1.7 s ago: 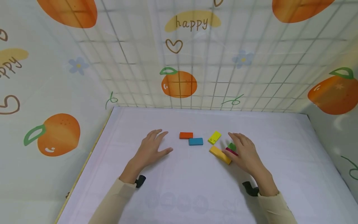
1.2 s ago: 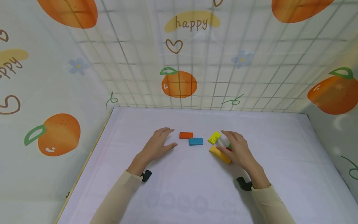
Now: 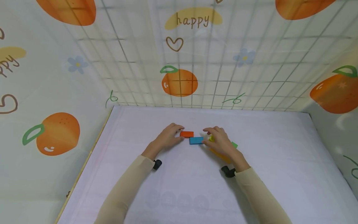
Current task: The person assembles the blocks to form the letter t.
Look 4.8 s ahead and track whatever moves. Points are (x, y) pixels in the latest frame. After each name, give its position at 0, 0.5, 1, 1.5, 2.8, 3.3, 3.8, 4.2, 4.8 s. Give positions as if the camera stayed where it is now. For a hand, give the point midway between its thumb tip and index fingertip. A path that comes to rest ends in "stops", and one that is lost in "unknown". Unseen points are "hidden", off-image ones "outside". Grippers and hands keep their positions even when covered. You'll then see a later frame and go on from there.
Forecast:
orange-red block: (187, 134) (187, 134) (186, 134) (181, 133) (173, 140) (173, 145) stops
left hand: (183, 133) (184, 135) (183, 135) (178, 134) (168, 140) (170, 145) stops
right hand: (201, 136) (201, 137) (198, 136) (197, 138) (197, 142) (199, 144) (200, 147) (199, 147) (196, 146)

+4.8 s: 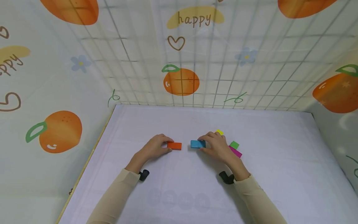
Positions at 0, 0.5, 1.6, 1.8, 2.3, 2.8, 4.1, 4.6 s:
blue block: (198, 144) (195, 144) (190, 147) stops
right hand: (198, 145) (195, 145) (189, 148) (189, 148) (188, 148) (188, 148) (194, 146) (202, 143)

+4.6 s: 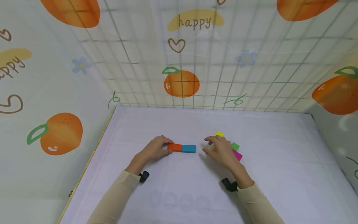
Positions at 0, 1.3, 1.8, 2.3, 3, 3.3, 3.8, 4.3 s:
short bright yellow block: (219, 134) (219, 134) (217, 136) (217, 136) (211, 135) (207, 135) (200, 134) (193, 133)
right hand: (203, 145) (218, 137) (217, 138) (216, 138) (211, 136) (207, 135) (199, 134) (191, 134)

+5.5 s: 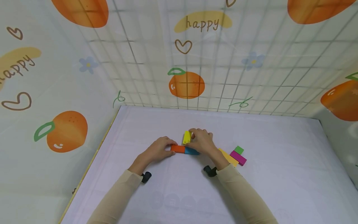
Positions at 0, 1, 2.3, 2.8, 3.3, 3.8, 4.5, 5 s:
right hand: (185, 138) (184, 140) (191, 136) (197, 140) (203, 147) (213, 154) (226, 158) (225, 157)

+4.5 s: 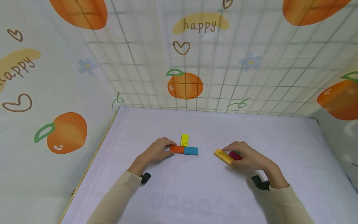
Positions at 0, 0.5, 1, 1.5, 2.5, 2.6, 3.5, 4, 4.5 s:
long golden yellow block: (225, 157) (225, 159) (226, 159) (224, 158) (218, 156) (217, 156) (207, 160) (200, 161) (192, 162)
right hand: (225, 158) (223, 157) (225, 157) (222, 156) (216, 156) (216, 156) (205, 161) (199, 162) (190, 163)

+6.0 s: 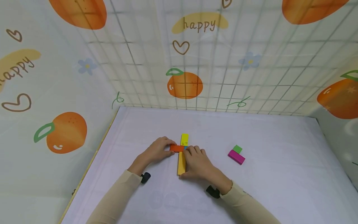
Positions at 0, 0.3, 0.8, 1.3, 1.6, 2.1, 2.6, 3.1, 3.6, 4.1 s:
right hand: (180, 165) (180, 164) (181, 165) (181, 165) (180, 165) (184, 160) (197, 158) (212, 157) (228, 154) (236, 149)

